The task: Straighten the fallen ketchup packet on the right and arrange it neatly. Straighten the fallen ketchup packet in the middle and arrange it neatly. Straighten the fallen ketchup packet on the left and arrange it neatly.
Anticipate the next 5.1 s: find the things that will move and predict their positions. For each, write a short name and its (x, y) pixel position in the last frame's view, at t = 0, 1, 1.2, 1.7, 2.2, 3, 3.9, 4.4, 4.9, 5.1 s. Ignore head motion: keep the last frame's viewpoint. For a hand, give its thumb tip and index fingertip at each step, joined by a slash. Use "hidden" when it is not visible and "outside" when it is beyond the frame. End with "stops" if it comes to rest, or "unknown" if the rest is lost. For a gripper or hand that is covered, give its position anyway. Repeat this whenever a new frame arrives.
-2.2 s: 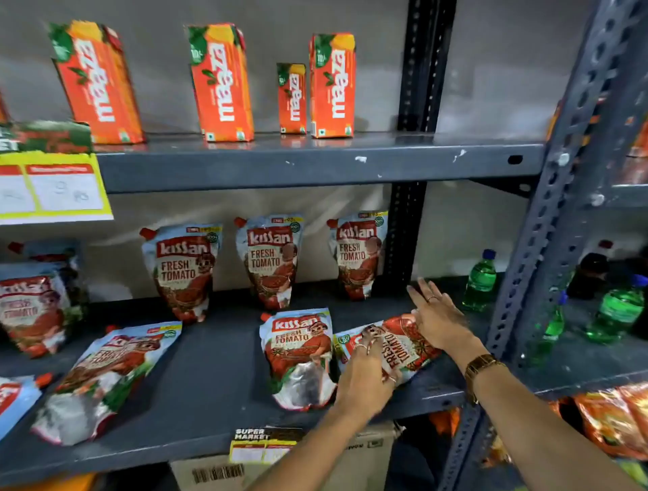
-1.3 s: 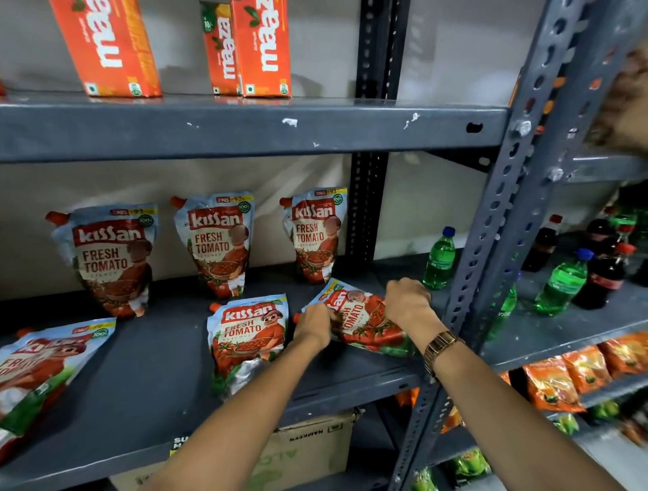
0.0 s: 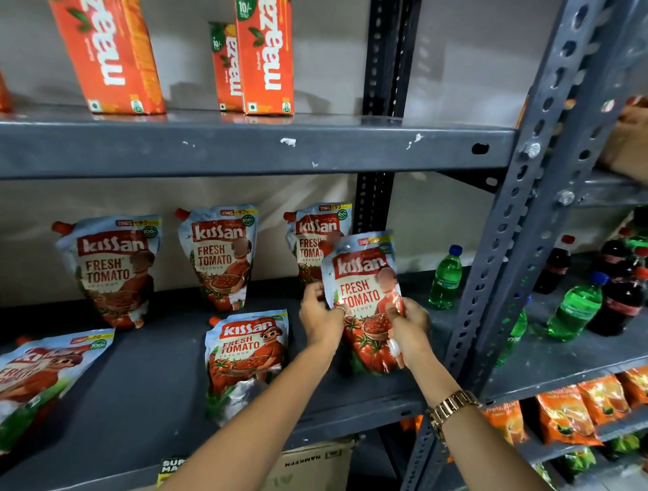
large Kissan ketchup pouch: (367, 302) (392, 309) stops
large Kissan ketchup pouch: (246, 359) (246, 359) (246, 359) (241, 367) (249, 317) (260, 310) stops
large Kissan ketchup pouch: (43, 380) (43, 380) (43, 380) (43, 380) (43, 380) (43, 380) (22, 395) outside outside outside
left hand: (344, 308)/(331, 287) (264, 311)/(262, 293) (229, 330)/(228, 315) (226, 369)/(216, 363) (227, 332)/(221, 310) (177, 325)/(173, 310) outside outside outside outside
right hand: (387, 307)/(382, 304) (341, 312)/(341, 304) (301, 324)/(303, 312) (271, 351)/(273, 359) (280, 323)/(278, 312) (257, 320)/(263, 303) (25, 398)/(56, 385) outside/(3, 415) outside (7, 436)/(27, 385)

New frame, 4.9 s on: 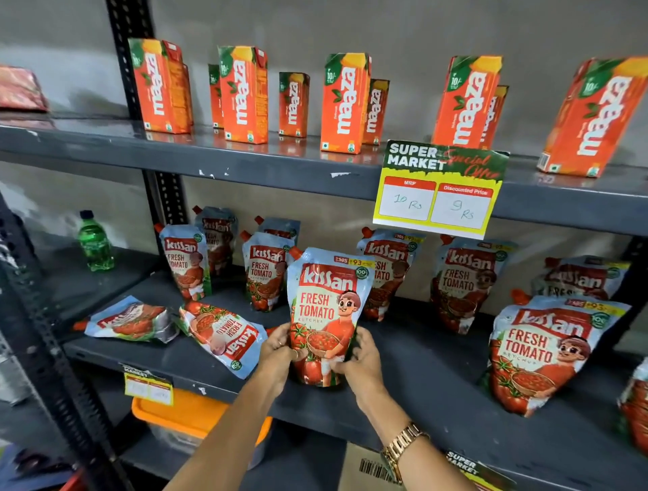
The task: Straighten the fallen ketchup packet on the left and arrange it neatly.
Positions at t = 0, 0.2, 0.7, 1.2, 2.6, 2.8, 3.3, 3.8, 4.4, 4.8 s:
large Kissan ketchup pouch: (324, 316) (329, 328) (336, 323) stops
small Kissan ketchup pouch: (223, 337) (223, 337) (223, 337) (232, 335) (232, 342) (225, 335) (214, 307) (209, 302) stops
left hand: (304, 358)/(301, 327) (304, 367)/(300, 336) (233, 350)/(236, 333) (188, 325)/(185, 313) (198, 349)/(184, 347) (194, 352)/(188, 345) (199, 348)/(194, 315) (152, 344)/(155, 324) (107, 344)/(104, 338) (117, 332)/(117, 333)
right hand: (331, 369)/(340, 334) (333, 375)/(347, 343) (310, 366)/(320, 356) (233, 358)/(241, 339) (227, 351)/(246, 349) (223, 344)/(248, 322) (228, 329)/(239, 308) (219, 317)/(226, 306) (151, 315)/(163, 291) (150, 311)/(159, 315)

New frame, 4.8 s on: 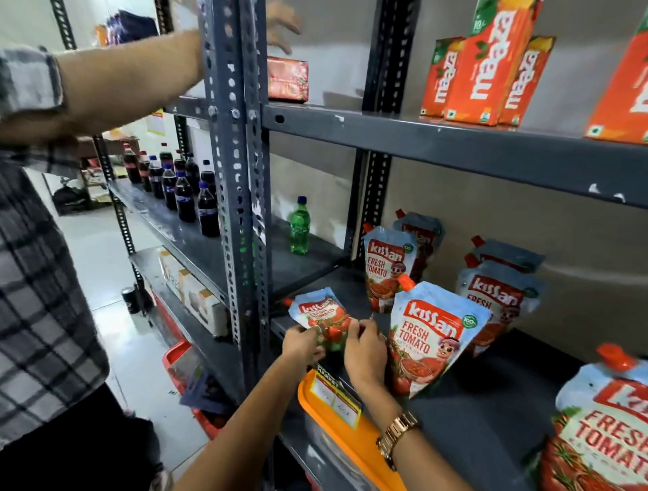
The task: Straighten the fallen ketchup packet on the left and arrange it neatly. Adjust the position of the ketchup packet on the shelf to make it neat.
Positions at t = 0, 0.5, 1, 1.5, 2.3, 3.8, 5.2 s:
small Kissan ketchup pouch: (430, 337) (430, 337) (430, 337) (430, 337) (430, 337) (428, 338) (444, 358)
small Kissan ketchup pouch: (324, 318) (322, 324) (324, 290) (318, 288) (351, 303) (344, 302) (344, 302)
left hand: (318, 328)/(317, 328) (300, 330)/(300, 322) (296, 303)/(304, 282) (294, 305)/(298, 290) (321, 323)/(324, 315) (396, 351)/(394, 342) (484, 402)/(479, 420)
right hand: (356, 319)/(358, 324) (326, 335)/(332, 340) (318, 337)/(328, 315) (326, 322)/(328, 316) (350, 346)/(370, 324) (425, 369)/(435, 372) (573, 468)/(582, 474)

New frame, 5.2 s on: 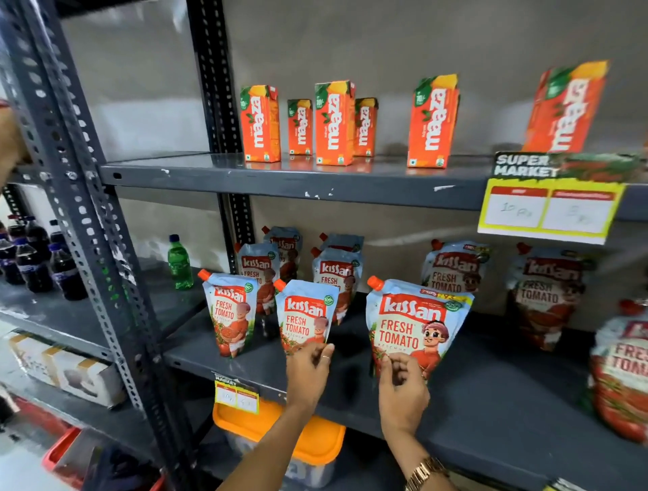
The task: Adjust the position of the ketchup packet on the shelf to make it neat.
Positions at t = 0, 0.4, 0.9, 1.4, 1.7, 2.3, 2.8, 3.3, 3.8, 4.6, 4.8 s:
large Kissan ketchup pouch: (624, 373) (624, 373) (624, 373) (624, 373) (624, 373) (624, 373) (635, 368) (618, 383) (622, 388) outside outside
large Kissan ketchup pouch: (413, 329) (409, 337) (434, 345) (457, 350) stops
left hand: (331, 344)/(329, 357) (385, 362)/(380, 350) (413, 374)/(412, 365) (435, 376)/(424, 364) (450, 383)/(439, 364) (555, 376)/(543, 363) (608, 392)/(571, 379) (584, 413)/(577, 410) (594, 429)/(555, 401) outside outside
right hand: (385, 361)/(388, 362) (409, 362)/(440, 359) (436, 377)/(453, 382) (462, 384)/(473, 384) (568, 373)/(558, 387) outside outside (631, 440)/(637, 436) (635, 446)/(634, 421) outside outside

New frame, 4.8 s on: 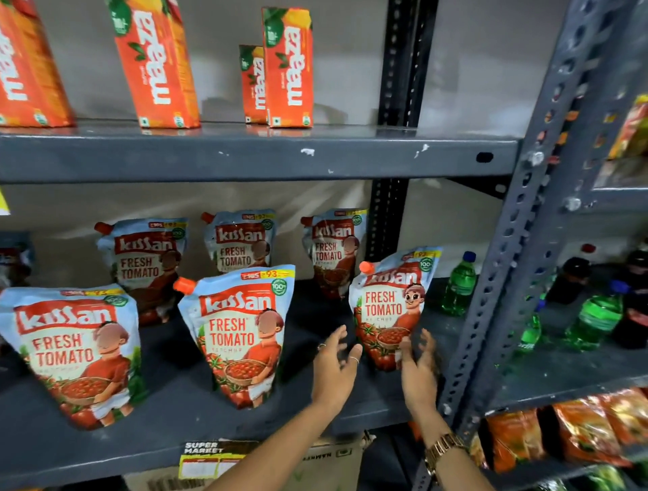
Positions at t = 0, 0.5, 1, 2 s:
large Kissan ketchup pouch: (391, 307) (384, 310) (364, 323) (359, 327)
left hand: (357, 345)/(344, 323) (363, 342)/(360, 341) (337, 358)/(336, 357) (224, 345)/(233, 334)
right hand: (405, 337)/(422, 328) (394, 341)/(397, 334) (376, 356)/(383, 357) (313, 329)/(332, 306)

